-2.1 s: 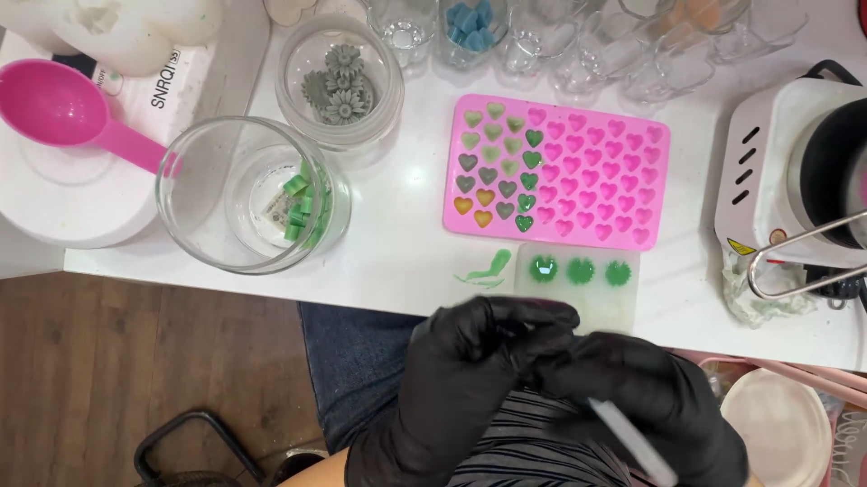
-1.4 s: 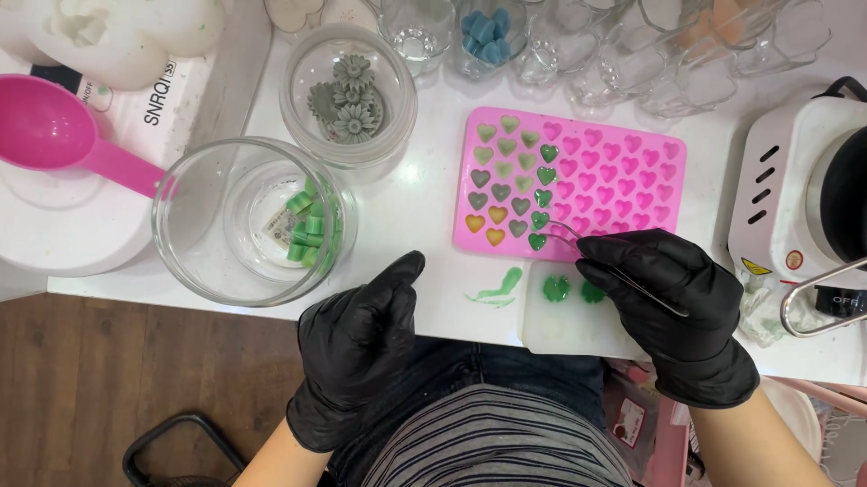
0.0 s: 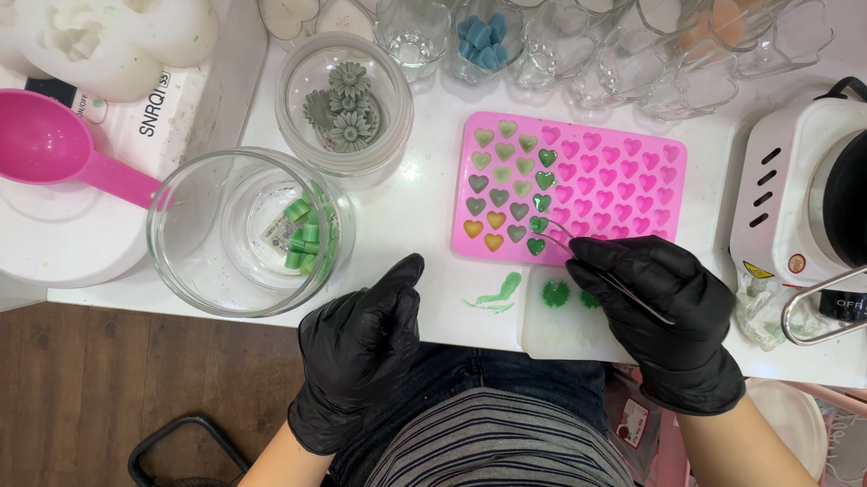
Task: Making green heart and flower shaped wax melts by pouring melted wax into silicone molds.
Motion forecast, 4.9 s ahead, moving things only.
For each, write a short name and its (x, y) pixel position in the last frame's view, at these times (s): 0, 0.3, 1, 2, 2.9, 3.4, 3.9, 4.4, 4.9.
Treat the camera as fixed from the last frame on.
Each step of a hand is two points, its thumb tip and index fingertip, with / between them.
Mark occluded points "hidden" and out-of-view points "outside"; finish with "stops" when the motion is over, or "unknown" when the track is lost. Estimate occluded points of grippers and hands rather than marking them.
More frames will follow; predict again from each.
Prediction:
curved metal tweezers: (608, 275) (604, 274) (615, 277) (614, 250) (618, 245) (613, 248) (627, 251) (624, 234) (621, 244)
left hand: (409, 294)/(413, 258) (410, 293)/(415, 258) (411, 291)/(418, 257) (412, 291)/(418, 258) (407, 292)/(417, 259) (463, 300)/(468, 241) (529, 267)/(542, 197) (482, 284)/(492, 234) (400, 292)/(410, 252)
right hand: (581, 272)/(588, 239) (584, 269)/(587, 234) (587, 259)/(598, 234) (589, 244)/(595, 220) (587, 238)/(600, 212) (588, 243)/(601, 216) (598, 242)/(618, 218) (601, 227)/(613, 198) (592, 237)/(608, 209)

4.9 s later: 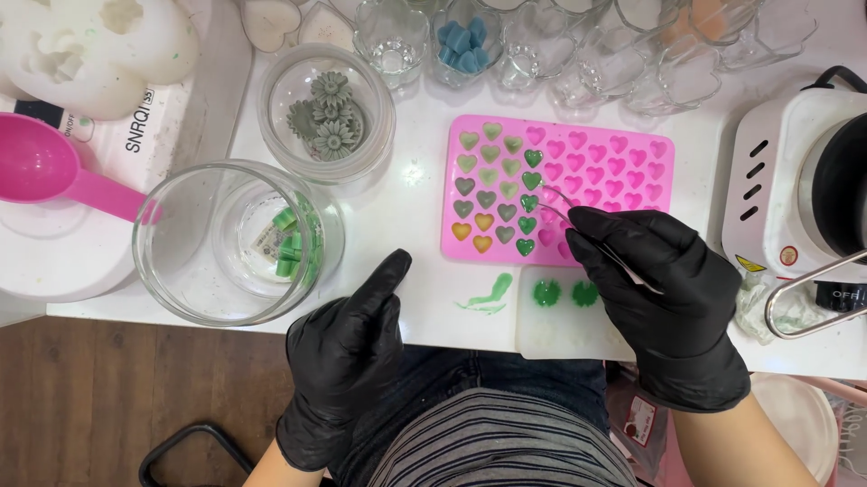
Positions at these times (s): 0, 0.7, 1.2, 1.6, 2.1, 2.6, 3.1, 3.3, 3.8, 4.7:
curved metal tweezers: (601, 245) (591, 248) (597, 245) (603, 227) (601, 226) (605, 224) (603, 234) (609, 230) (601, 234) (605, 238)
right hand: (574, 238)/(587, 211) (572, 247)/(576, 223) (577, 242)/(586, 217) (583, 219)/(592, 195) (582, 220)/(590, 201) (587, 218)/(596, 195) (582, 236)/(586, 205) (589, 233)/(594, 208) (581, 232)/(584, 203) (584, 237)/(592, 212)

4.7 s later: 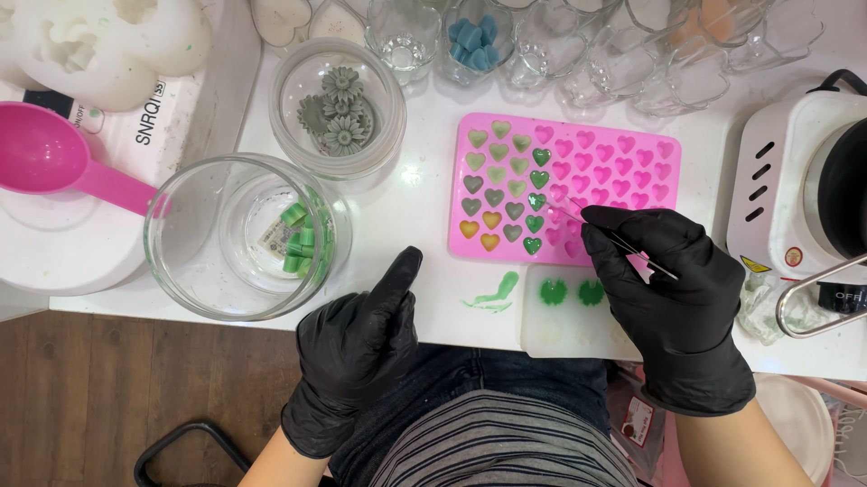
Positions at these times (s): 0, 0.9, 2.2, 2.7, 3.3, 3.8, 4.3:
curved metal tweezers: (612, 238) (598, 252) (600, 254) (626, 277) (792, 394) (802, 398) hidden
left hand: (403, 296)/(411, 251) (404, 293)/(409, 250) (404, 294)/(411, 252) (399, 294)/(409, 254) (502, 370)/(542, 331) (718, 400)/(776, 356) outside
right hand: (591, 237)/(600, 211) (581, 253)/(575, 223) (581, 253)/(577, 224) (599, 272)/(613, 244) (775, 378)/(770, 374) (786, 391)/(815, 382) (861, 355)/outside

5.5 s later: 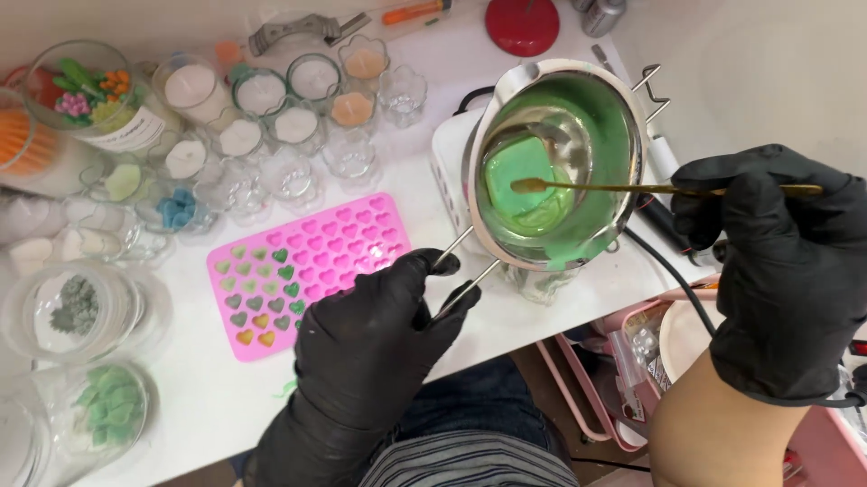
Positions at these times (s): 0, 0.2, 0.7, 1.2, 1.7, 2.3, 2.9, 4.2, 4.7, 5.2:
steel melting pot with wire handle: (555, 165) (502, 193) (327, 276) (289, 312) (294, 303) (298, 301) (292, 297) (296, 301) stops
long thin gold spoon: (667, 188) (608, 211) (415, 260) (374, 273) (372, 269) (378, 262) (408, 266) (410, 259) stops
left hand: (466, 304)/(444, 263) (408, 334)/(386, 293) (258, 438)/(214, 395) (213, 463)/(176, 430) (212, 446)/(184, 410) (200, 440)/(188, 407) (206, 436)/(178, 406) (193, 440)/(184, 408) (188, 443)/(184, 409) (185, 442)/(179, 410)
right hand: (741, 170)/(712, 174) (673, 187)/(645, 191) (445, 249)/(442, 236) (392, 266)/(387, 250) (392, 265)/(384, 255) (397, 258)/(395, 250) (437, 248)/(434, 252) (439, 240)/(438, 246) stops

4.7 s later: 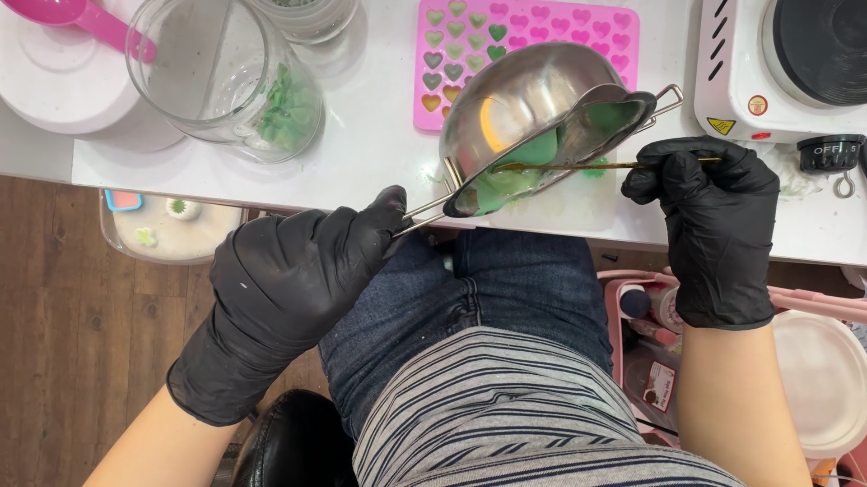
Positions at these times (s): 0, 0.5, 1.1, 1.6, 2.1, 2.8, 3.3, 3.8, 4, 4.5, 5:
steel melting pot with wire handle: (545, 129) (546, 128) (548, 127) (544, 123) (529, 116) (573, 121) (598, 129) (600, 132) (602, 132) (608, 130) (609, 131)
long thin gold spoon: (607, 165) (609, 164) (616, 160) (612, 160) (599, 155) (631, 165) (644, 170) (645, 169) (648, 169) (656, 170) (658, 168)
left hand: (373, 217)/(395, 179) (372, 214)/(392, 177) (369, 215)/(396, 175) (379, 213)/(393, 170) (389, 222)/(376, 173) (427, 220)/(421, 173) (426, 208)/(450, 166) (420, 208)/(452, 167) (422, 207)/(453, 165) (423, 201)/(455, 165) (424, 191)/(456, 162)
right hand: (673, 154)/(655, 161) (677, 151)/(658, 158) (681, 148)/(662, 155) (680, 147)/(659, 154) (668, 143)/(649, 147) (703, 157)/(680, 163) (715, 165)/(694, 170) (712, 163)/(690, 170) (715, 163)/(695, 168) (720, 163)/(700, 166) (723, 165)/(704, 166)

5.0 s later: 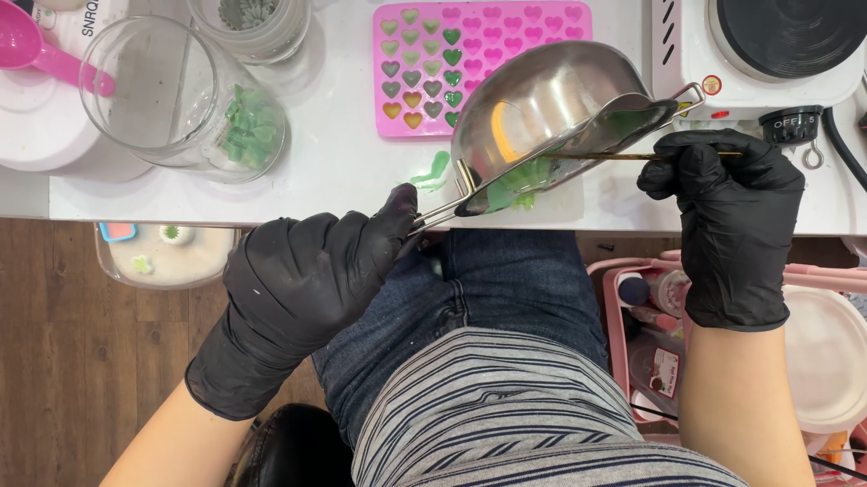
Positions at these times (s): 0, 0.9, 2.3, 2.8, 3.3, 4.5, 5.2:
steel melting pot with wire handle: (555, 127) (547, 122) (601, 123) (607, 125) (611, 125) (615, 124) (608, 123)
long thin gold spoon: (629, 156) (615, 154) (659, 160) (662, 162) (665, 162) (673, 162) (663, 161)
left hand: (382, 204)/(405, 174) (395, 214)/(397, 171) (440, 211)/(445, 170) (432, 205)/(453, 168) (428, 202)/(450, 171) (427, 207)/(451, 170) (431, 210)/(447, 164)
right hand: (691, 146)/(675, 149) (685, 141)/(665, 146) (725, 159)/(707, 160) (727, 159)/(706, 160) (729, 159)/(708, 160) (737, 158)/(715, 161) (732, 156)/(709, 156)

